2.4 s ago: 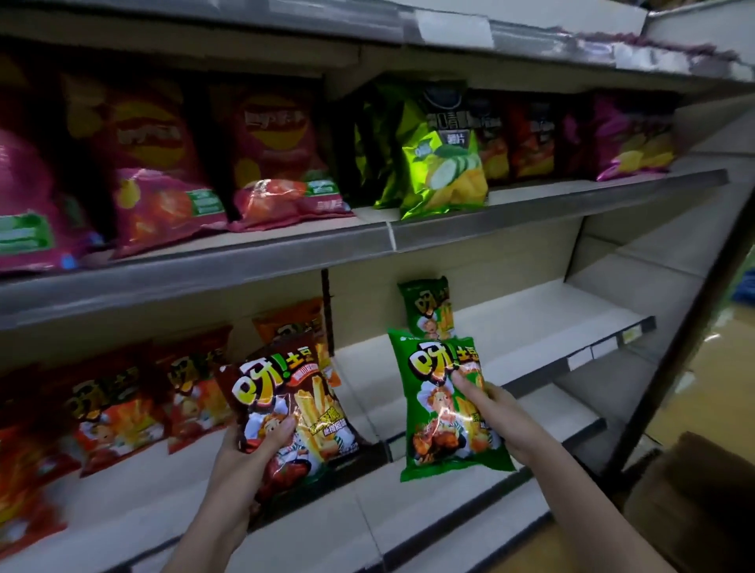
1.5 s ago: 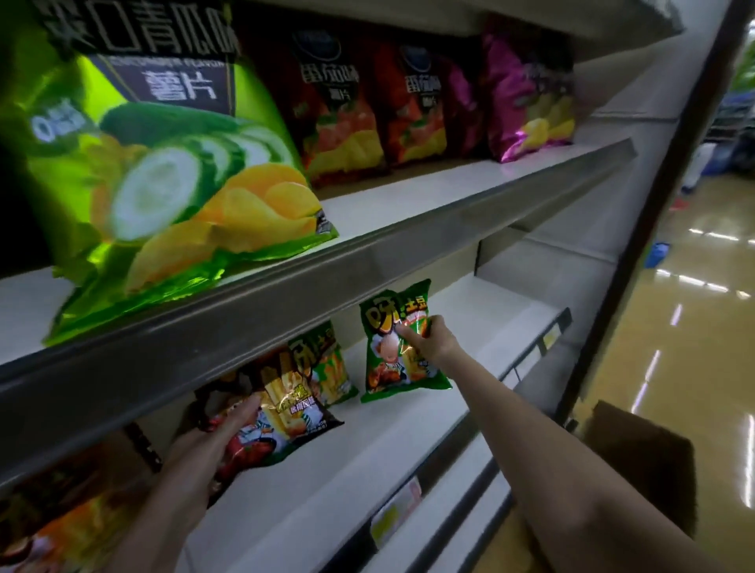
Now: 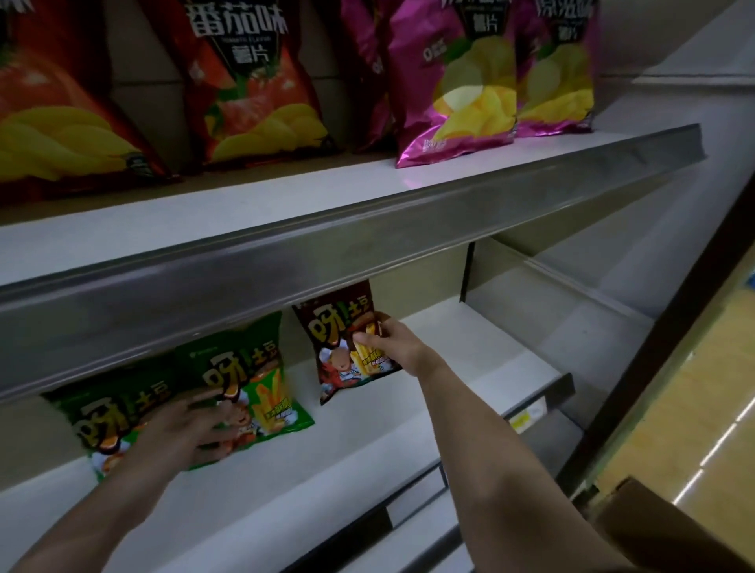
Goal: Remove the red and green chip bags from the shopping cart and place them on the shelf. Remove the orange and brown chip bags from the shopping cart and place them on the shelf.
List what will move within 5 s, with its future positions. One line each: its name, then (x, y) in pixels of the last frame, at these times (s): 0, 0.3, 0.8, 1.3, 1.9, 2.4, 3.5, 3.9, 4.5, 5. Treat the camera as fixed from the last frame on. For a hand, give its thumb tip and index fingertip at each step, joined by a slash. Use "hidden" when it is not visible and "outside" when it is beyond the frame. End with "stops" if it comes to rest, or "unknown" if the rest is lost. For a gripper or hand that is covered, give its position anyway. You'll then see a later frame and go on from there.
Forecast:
green chip bag: (242, 388) (248, 387) (250, 394) (265, 385) stops
dark red-brown chip bag: (348, 338) (335, 345) (336, 352) stops
left hand: (235, 406)/(231, 393) (215, 406)/(214, 390) (232, 397)/(236, 385) (244, 492)/(262, 490) unknown
right hand: (350, 338)/(352, 329) (335, 349)/(339, 339) (371, 353)/(383, 344) (439, 525)/(433, 508) unknown

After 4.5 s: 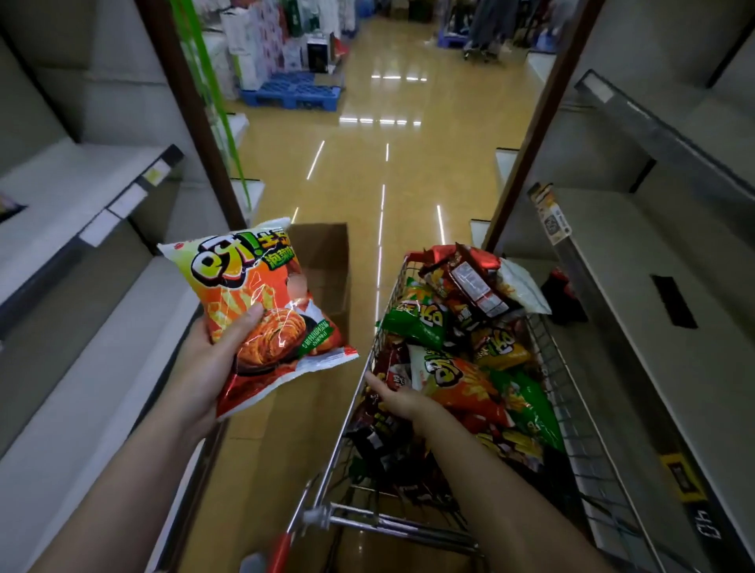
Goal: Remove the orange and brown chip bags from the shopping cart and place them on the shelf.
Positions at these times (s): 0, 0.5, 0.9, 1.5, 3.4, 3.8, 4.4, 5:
orange and white chip bag: (260, 313) (295, 294) (317, 310) outside hidden hidden hidden hidden
dark red-brown chip bag: (383, 396) (410, 353) (430, 318) (184, 392) hidden hidden hidden hidden
left hand: (269, 304)/(255, 301) (306, 299)/(283, 280) (309, 345)/(300, 297) outside unknown
right hand: (368, 372)/(397, 390) (406, 357)/(413, 362) (454, 313)/(442, 300) (179, 435)/(199, 360) unknown

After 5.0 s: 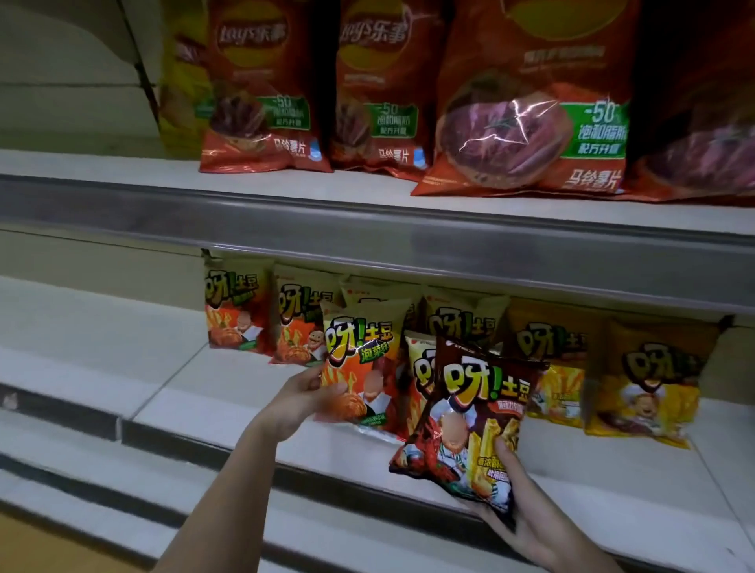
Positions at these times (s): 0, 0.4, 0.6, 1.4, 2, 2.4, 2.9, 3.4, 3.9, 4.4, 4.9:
dark red-brown chip bag: (468, 423) (475, 424) (491, 425) outside hidden hidden hidden hidden outside outside outside
left hand: (352, 386)/(346, 368) (358, 393)/(349, 370) (364, 367)/(335, 337) outside unknown
right hand: (490, 441)/(466, 436) (492, 452)/(476, 432) (513, 445)/(493, 429) outside unknown

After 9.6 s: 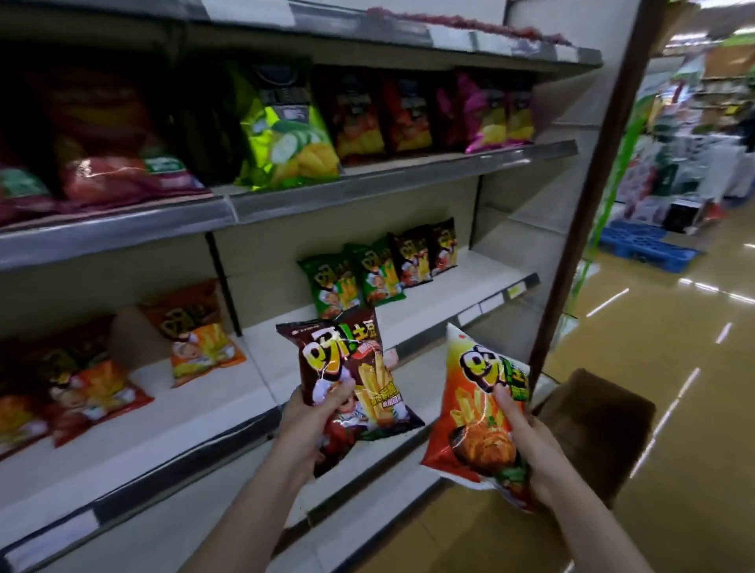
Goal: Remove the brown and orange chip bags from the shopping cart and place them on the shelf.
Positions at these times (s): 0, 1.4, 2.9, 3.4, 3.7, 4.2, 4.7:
dark red-brown chip bag: (350, 384) (400, 253) (485, 224) (483, 221) (511, 205) stops
orange and white chip bag: (484, 419) (445, 264) (523, 247) (515, 244) (494, 234) (462, 238) (446, 249)
left hand: (358, 384)/(342, 376) (403, 259)/(391, 264) (479, 241)/(467, 242) (470, 243)/(462, 251) (486, 225)/(471, 238) (457, 243)/(432, 252) (439, 256)/(415, 264)
right hand: (491, 391)/(486, 407) (444, 244)/(446, 259) (522, 241)/(518, 242) (513, 238)/(506, 242) (490, 230)/(481, 232) (458, 236)/(440, 242) (435, 248)/(411, 255)

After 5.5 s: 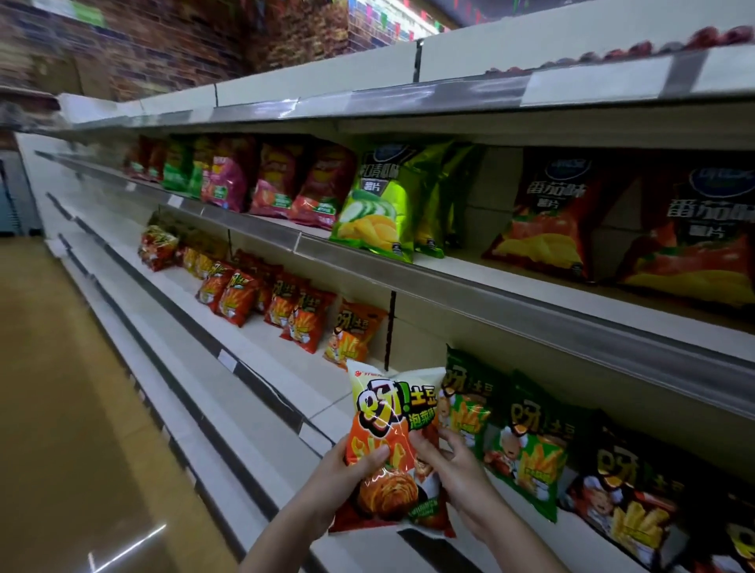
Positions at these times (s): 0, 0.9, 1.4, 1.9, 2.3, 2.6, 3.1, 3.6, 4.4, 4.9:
orange and white chip bag: (393, 449) (189, 344) (175, 301) (180, 287) (101, 264) (78, 256) (93, 228) (123, 223) (145, 236) (131, 227)
left hand: (396, 456)/(385, 437) (183, 340)/(187, 351) (175, 297)/(172, 308) (174, 280)/(174, 292) (97, 257)/(99, 266) (76, 253)/(77, 260) (89, 223)/(90, 233) (117, 219)/(122, 226) (137, 237)/(144, 239) (135, 225)/(138, 219)
right hand: (408, 437)/(419, 424) (191, 330)/(210, 334) (183, 290)/(189, 293) (184, 277)/(192, 284) (106, 256)/(115, 263) (81, 247)/(93, 254) (95, 222)/(105, 230) (132, 222)/(137, 219) (141, 239)/(152, 233) (143, 238)/(143, 236)

